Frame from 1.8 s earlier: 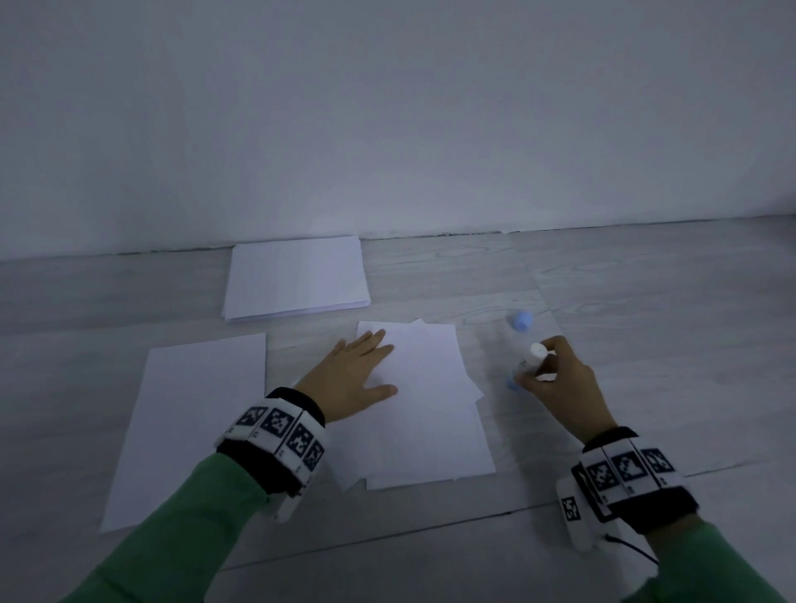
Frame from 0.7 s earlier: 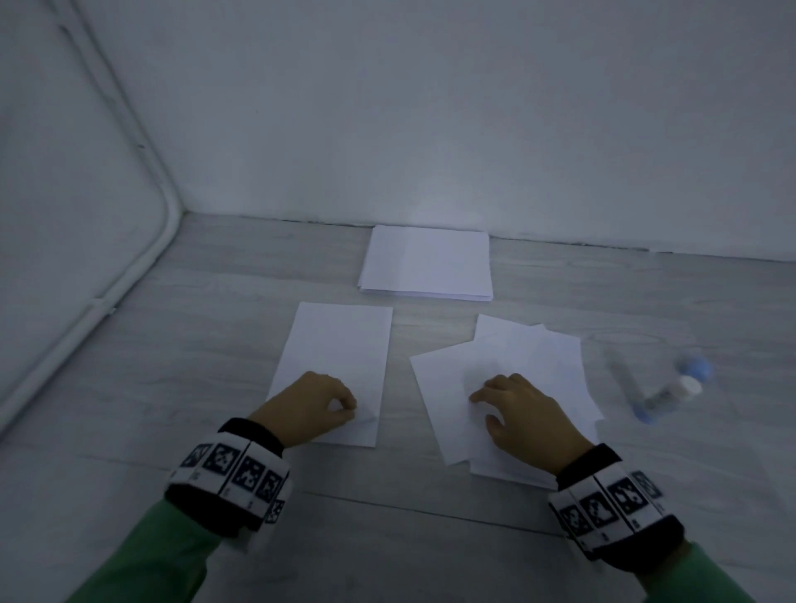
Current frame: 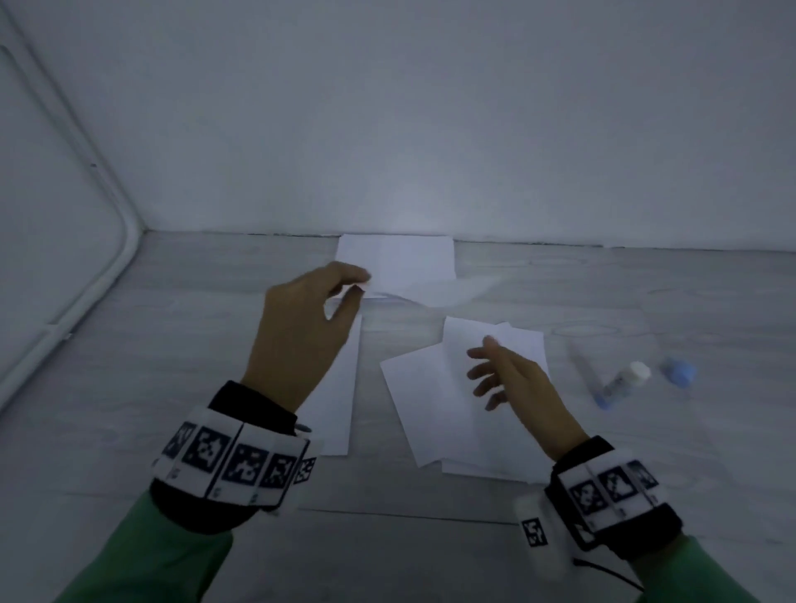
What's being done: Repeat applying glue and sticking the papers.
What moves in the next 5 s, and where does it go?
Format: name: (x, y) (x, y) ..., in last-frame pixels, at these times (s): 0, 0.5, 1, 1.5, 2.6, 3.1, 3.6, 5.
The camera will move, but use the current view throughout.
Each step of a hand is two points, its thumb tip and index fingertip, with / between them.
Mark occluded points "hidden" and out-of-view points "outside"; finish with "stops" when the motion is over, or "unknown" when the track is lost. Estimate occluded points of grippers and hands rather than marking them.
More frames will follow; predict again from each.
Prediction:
blue glue cap: (679, 372) (679, 372) (760, 419) (646, 364) (625, 361) stops
white paper sheet: (429, 291) (506, 311) (464, 336) (461, 342) (458, 342) (420, 307) (460, 377) (460, 391)
left hand: (358, 289)/(366, 277) (442, 312)/(422, 258) (415, 334)/(377, 282) (410, 347)/(367, 299) (416, 327)/(401, 299) (359, 304)/(360, 273) (392, 388)/(385, 404) (401, 394)/(390, 414)
right hand: (485, 338)/(463, 357) (619, 329)/(607, 307) (728, 417)/(756, 411) (638, 365)/(628, 358) (684, 316)/(684, 278) (483, 311)/(472, 320) (536, 349)/(538, 357) (537, 365)/(541, 369)

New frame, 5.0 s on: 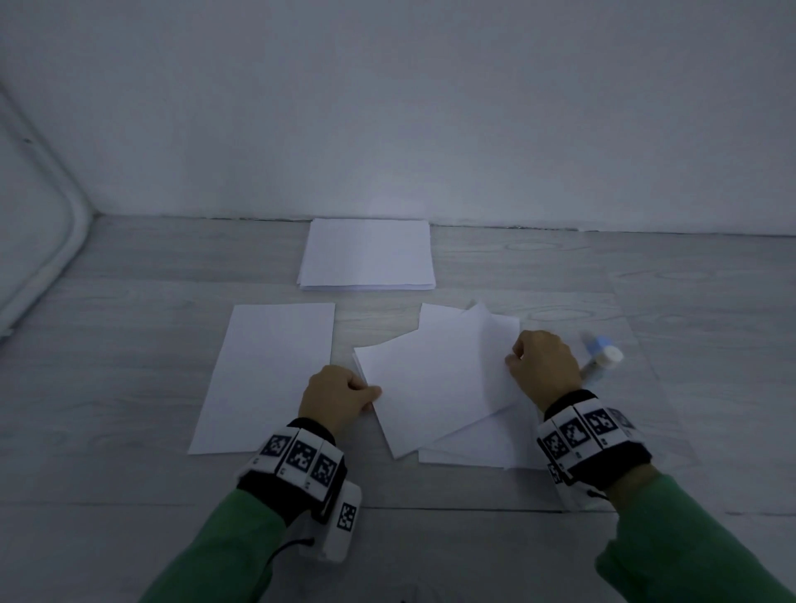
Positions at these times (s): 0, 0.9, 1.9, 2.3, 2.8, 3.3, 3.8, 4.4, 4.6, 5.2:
white paper sheet: (438, 378) (438, 384) (438, 384) (437, 380) (414, 288) (370, 248) stops
white paper sheet: (491, 445) (491, 445) (491, 445) (491, 445) (491, 445) (491, 445) (491, 445) (491, 445) (479, 376) (481, 385)
left hand: (378, 383)/(367, 403) (424, 441)/(406, 342) (405, 347)/(391, 344) (397, 383)/(394, 370) (349, 285)/(351, 275) (317, 245)/(307, 240) (349, 259)/(337, 245) (425, 383)/(426, 356) (432, 391)/(426, 351) (417, 341)/(429, 309)
right hand: (514, 351)/(518, 354) (443, 418)/(430, 335) (466, 414)/(467, 320) (466, 412)/(469, 321) (478, 288)/(473, 300) (430, 249)/(432, 229) (427, 255)/(438, 236) (461, 406)/(458, 360) (463, 407)/(460, 362) (574, 382)/(603, 362)

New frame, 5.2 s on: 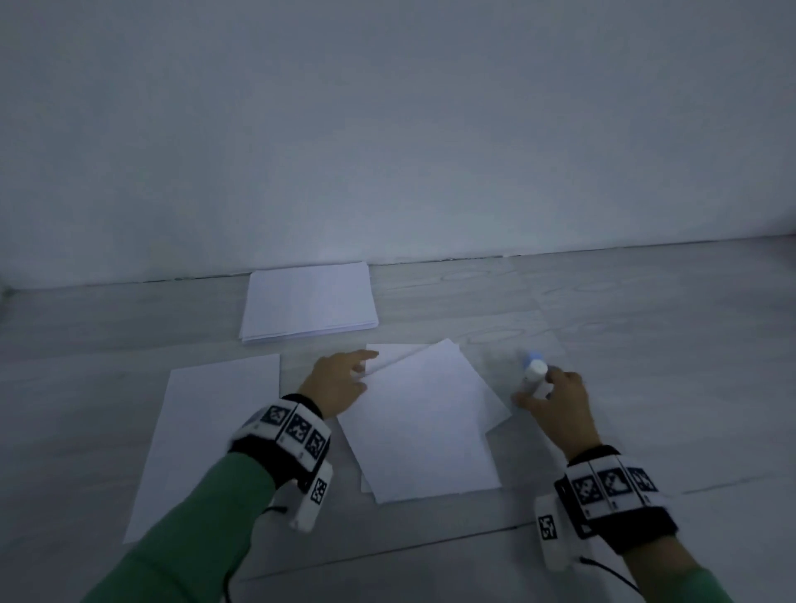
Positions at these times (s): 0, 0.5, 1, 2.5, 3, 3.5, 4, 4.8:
glue stick: (530, 382) (401, 362) (359, 371) (359, 418) (405, 434) (455, 429) (530, 379) (476, 343)
left hand: (364, 381)/(373, 347) (339, 444)/(350, 407) (347, 464)/(351, 420) (337, 431)/(329, 391) (382, 471)/(339, 407) (384, 478)/(342, 404) (386, 474)/(340, 409) (463, 400)/(461, 380)
right hand: (514, 398)/(537, 376) (387, 369)/(400, 360) (347, 378)/(364, 374) (345, 431)/(363, 428) (394, 438)/(406, 440) (442, 438)/(451, 437) (521, 383)/(530, 385) (466, 351)/(479, 350)

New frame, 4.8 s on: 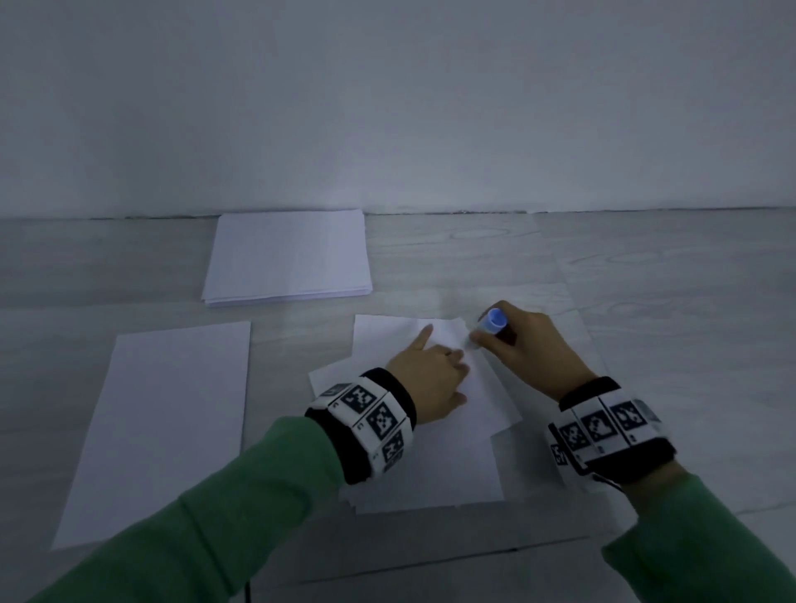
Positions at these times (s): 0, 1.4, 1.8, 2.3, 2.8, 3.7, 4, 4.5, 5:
glue stick: (489, 326) (558, 369) stops
white paper sheet: (164, 420) (164, 420) (164, 420) (164, 420) (168, 422) (158, 365) (269, 372) (394, 362) (401, 391)
left hand: (466, 392)/(465, 365) (379, 428)/(382, 352) (239, 513)/(256, 440) (219, 505)/(245, 448) (230, 508)/(238, 461) (142, 344)/(118, 351) (237, 270)/(209, 286) (296, 361)/(299, 368) (308, 402)/(306, 414)
right hand: (475, 334)/(491, 333) (542, 390)/(563, 360) (422, 421)/(407, 401) (365, 433)/(349, 401) (347, 433)/(338, 394) (341, 409)/(341, 347) (356, 368)/(358, 294) (468, 361)/(456, 351) (476, 376)/(487, 353)

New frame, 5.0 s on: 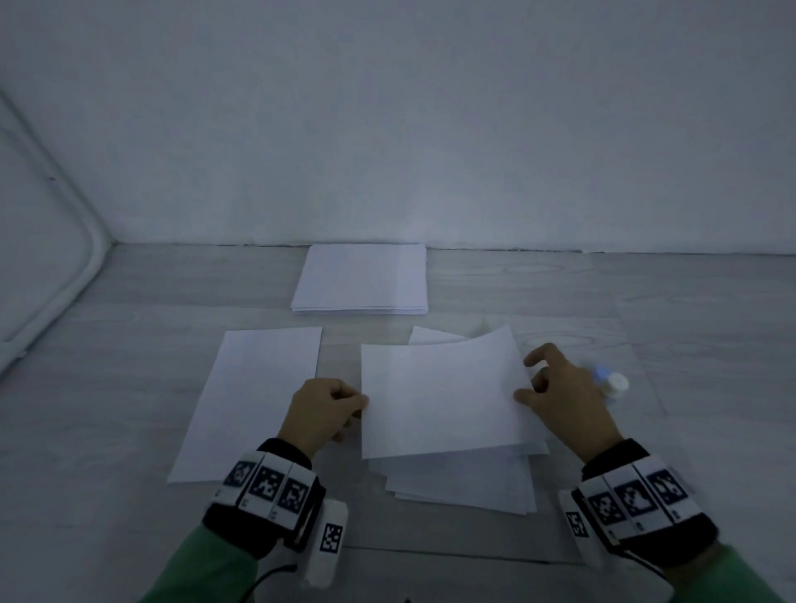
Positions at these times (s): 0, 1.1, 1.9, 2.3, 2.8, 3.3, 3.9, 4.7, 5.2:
white paper sheet: (445, 395) (449, 404) (446, 412) (446, 412) (446, 412) (449, 403) (370, 266) (365, 279) (361, 278)
left hand: (365, 395)/(362, 404) (371, 404)/(362, 413) (429, 458)/(430, 363) (413, 460)/(400, 359) (394, 359)/(380, 355) (394, 402)/(397, 378) (311, 265)/(312, 261) (315, 284)/(297, 257) (402, 409)/(395, 373)
right hand: (518, 391)/(528, 369) (526, 397)/(529, 389) (457, 457)/(454, 364) (466, 455)/(485, 356) (464, 456)/(485, 358) (466, 448)/(485, 356) (434, 279)/(428, 262) (414, 283)/(414, 264) (453, 418)/(448, 376)

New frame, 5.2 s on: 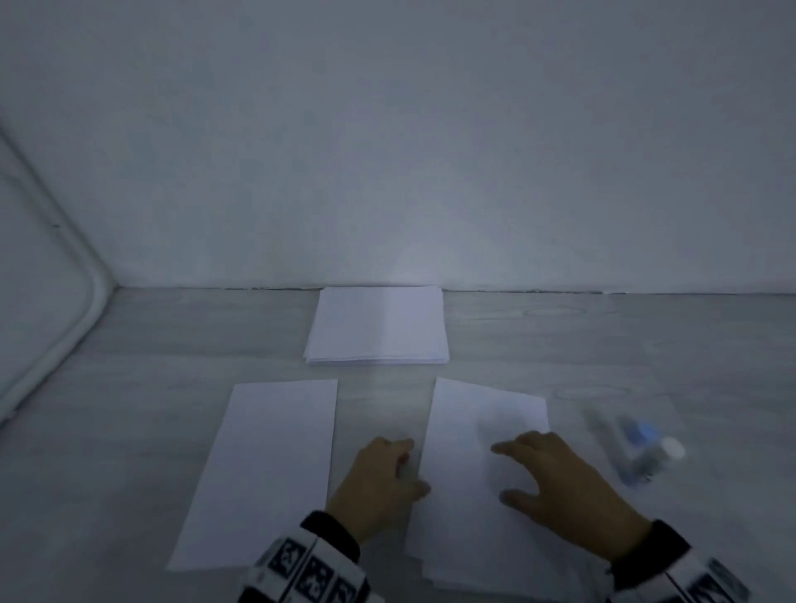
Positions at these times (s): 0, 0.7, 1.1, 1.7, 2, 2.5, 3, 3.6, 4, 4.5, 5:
glue stick: (654, 461) (654, 461) (654, 460) (478, 414) (429, 426) (504, 407) (563, 387) (428, 460) (462, 549) (494, 550) (538, 504)
white paper sheet: (485, 472) (487, 478) (509, 491) (507, 512) (507, 512) (507, 512) (507, 512) (507, 512) (507, 512) (507, 512) (515, 497)
left hand: (432, 475)/(420, 432) (422, 480)/(427, 441) (448, 445)/(457, 404) (448, 539)/(414, 446) (448, 542)/(416, 446) (452, 544)/(415, 448) (452, 546)/(415, 449) (454, 562)/(411, 445) (453, 581)/(408, 442) (457, 575)/(409, 446) (470, 529)/(412, 445)
right hand: (489, 487)/(479, 435) (529, 470)/(534, 413) (631, 485)/(654, 447) (464, 417)/(490, 421) (418, 434)/(438, 429) (496, 412)/(509, 410) (554, 393)/(567, 392) (417, 471)/(436, 468) (450, 567)/(457, 549) (480, 563)/(491, 554) (528, 502)/(534, 503)

